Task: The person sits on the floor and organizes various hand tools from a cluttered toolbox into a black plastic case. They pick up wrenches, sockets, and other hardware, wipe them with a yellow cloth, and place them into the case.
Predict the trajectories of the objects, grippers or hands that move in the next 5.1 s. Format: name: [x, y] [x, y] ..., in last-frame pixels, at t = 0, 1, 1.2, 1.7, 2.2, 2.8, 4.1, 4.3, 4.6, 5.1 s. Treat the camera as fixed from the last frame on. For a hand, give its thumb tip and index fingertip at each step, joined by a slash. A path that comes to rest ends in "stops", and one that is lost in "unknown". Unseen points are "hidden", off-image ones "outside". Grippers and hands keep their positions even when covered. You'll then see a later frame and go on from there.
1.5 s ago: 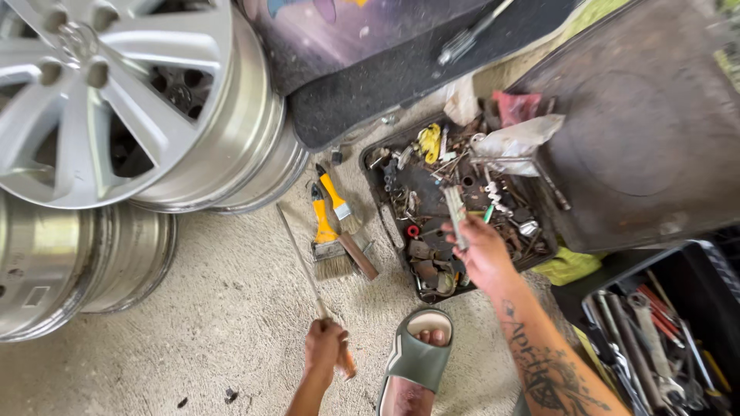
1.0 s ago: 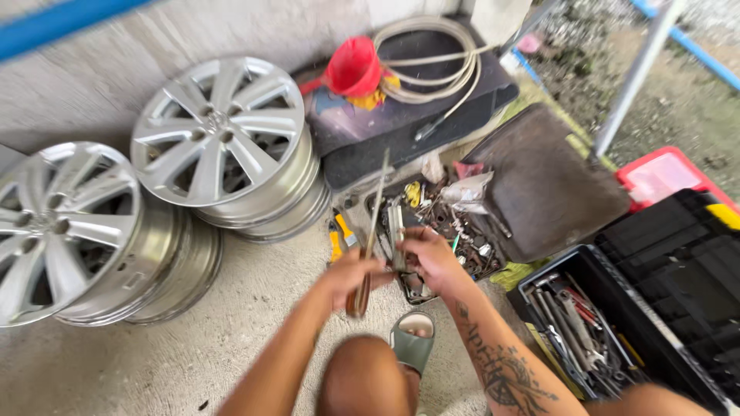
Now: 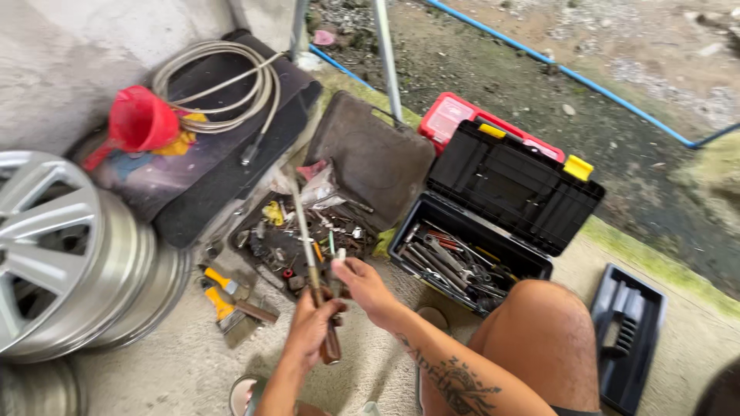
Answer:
long screwdriver with brown handle: [312, 266] [274, 284] [279, 294] [333, 267] [334, 267] [333, 287] [187, 268] [190, 277] [202, 280] [209, 278]
long chrome socket: [339, 272] [303, 281] [305, 288] hidden hidden [370, 321] [210, 292] [213, 296] [225, 304] [235, 302]
yellow-green cloth: [384, 243] [384, 251] [366, 256] [386, 262] [400, 259] [421, 277] [354, 244] stops
left hand: [339, 301]/[335, 291] [304, 303]/[302, 295] [308, 300]/[307, 296] [358, 314]/[347, 294] [364, 306]/[353, 294] [367, 313]/[364, 301] [216, 294]/[210, 288] [218, 297]/[216, 296] [234, 301]/[229, 305] [242, 301]/[236, 302]
right hand: [338, 263]/[332, 271] [376, 244]/[382, 237] [379, 257]/[371, 244] [379, 274]/[373, 273] [389, 286]/[380, 283] [419, 315]/[408, 289] [282, 272]/[281, 274] [278, 275]/[272, 270] [274, 262]/[275, 258] [275, 264]/[278, 263]

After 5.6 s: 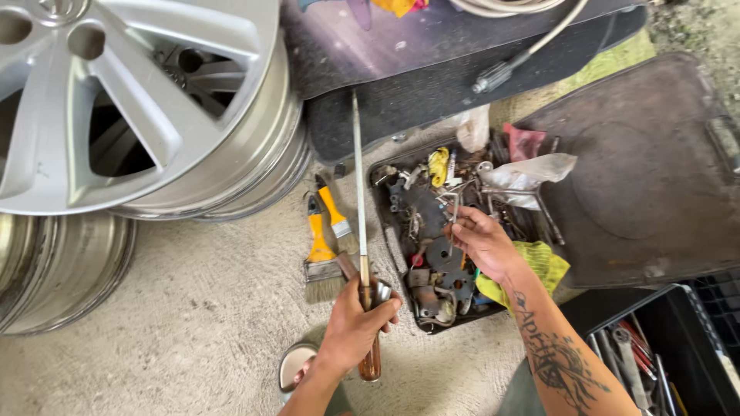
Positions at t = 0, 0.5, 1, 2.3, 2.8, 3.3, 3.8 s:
long screwdriver with brown handle: [362, 239] [364, 240] [322, 249] [571, 251] [568, 252] [534, 241] [541, 243]
long chrome socket: [382, 295] [384, 294] [343, 305] [487, 325] [481, 331] [484, 306] [487, 289]
thin metal hex key: [454, 217] [448, 254] [379, 297] [594, 308] [626, 306] outside outside
left hand: [398, 302]/[385, 295] [396, 299]/[381, 290] [357, 307]/[348, 295] [529, 312]/[522, 289] [527, 317]/[514, 293] [507, 297]/[492, 279] [524, 282]/[503, 280]
right hand: [456, 227]/[451, 215] [451, 256]/[444, 252] [390, 295]/[385, 293] [628, 275]/[609, 270] [661, 265]/[637, 262] [590, 241]/[578, 244] outside

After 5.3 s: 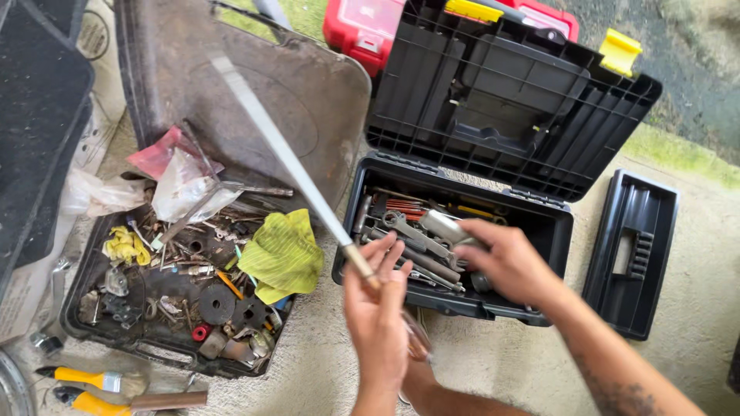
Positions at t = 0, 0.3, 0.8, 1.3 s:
long screwdriver with brown handle: [330, 220] [272, 271] [228, 304] [220, 302]
left hand: [397, 272]/[378, 241] [330, 282]/[318, 276] [258, 307]/[246, 308] [366, 256]/[363, 242]
right hand: [455, 253]/[448, 229] [455, 235]/[456, 216] [396, 269]/[380, 242] [399, 262]/[401, 255]

